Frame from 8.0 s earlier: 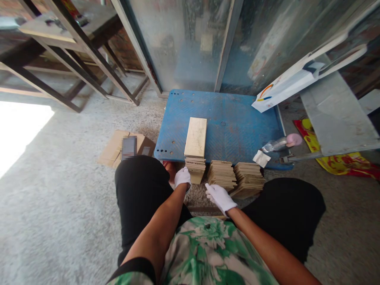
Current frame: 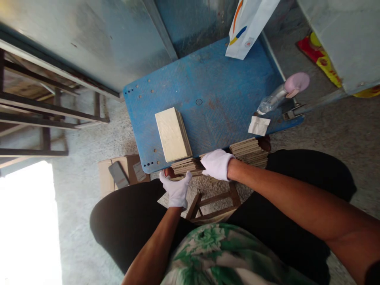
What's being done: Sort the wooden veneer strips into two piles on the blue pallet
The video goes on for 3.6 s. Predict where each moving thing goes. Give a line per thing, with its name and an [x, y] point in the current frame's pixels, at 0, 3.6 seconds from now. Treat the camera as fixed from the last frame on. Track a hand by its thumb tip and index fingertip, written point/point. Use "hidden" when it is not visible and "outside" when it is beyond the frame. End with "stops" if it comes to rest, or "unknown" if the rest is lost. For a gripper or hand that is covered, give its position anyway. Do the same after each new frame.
pale wooden veneer strip: [185, 176] [175, 132]
right hand: [203, 173]/[207, 166] [193, 139]/[201, 144]

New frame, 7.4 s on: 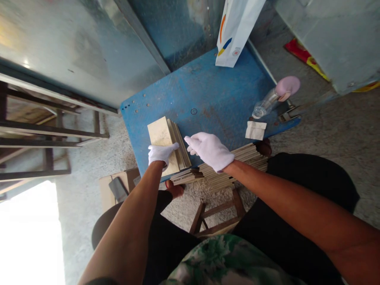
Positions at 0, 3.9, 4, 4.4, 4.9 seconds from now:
pale wooden veneer strip: hidden [183, 196] [182, 198] [169, 203] [168, 184]
right hand: [185, 138]/[187, 146] [190, 196]/[194, 187] [190, 201]/[194, 190] [181, 206]/[180, 190] [173, 189]/[182, 185]

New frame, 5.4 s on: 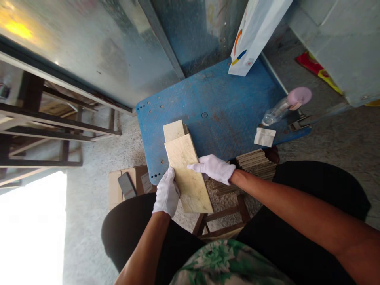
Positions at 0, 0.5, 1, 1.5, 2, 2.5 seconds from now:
pale wooden veneer strip: [188, 174] [178, 152] [176, 145] stops
left hand: [173, 173]/[175, 170] [163, 145]/[168, 149] [161, 141]/[166, 144] [162, 140]/[166, 143] unknown
right hand: [187, 168]/[193, 172] [193, 151]/[194, 160] [191, 154]/[193, 165] [189, 154]/[193, 165] [190, 155]/[194, 166] [192, 152]/[196, 163]

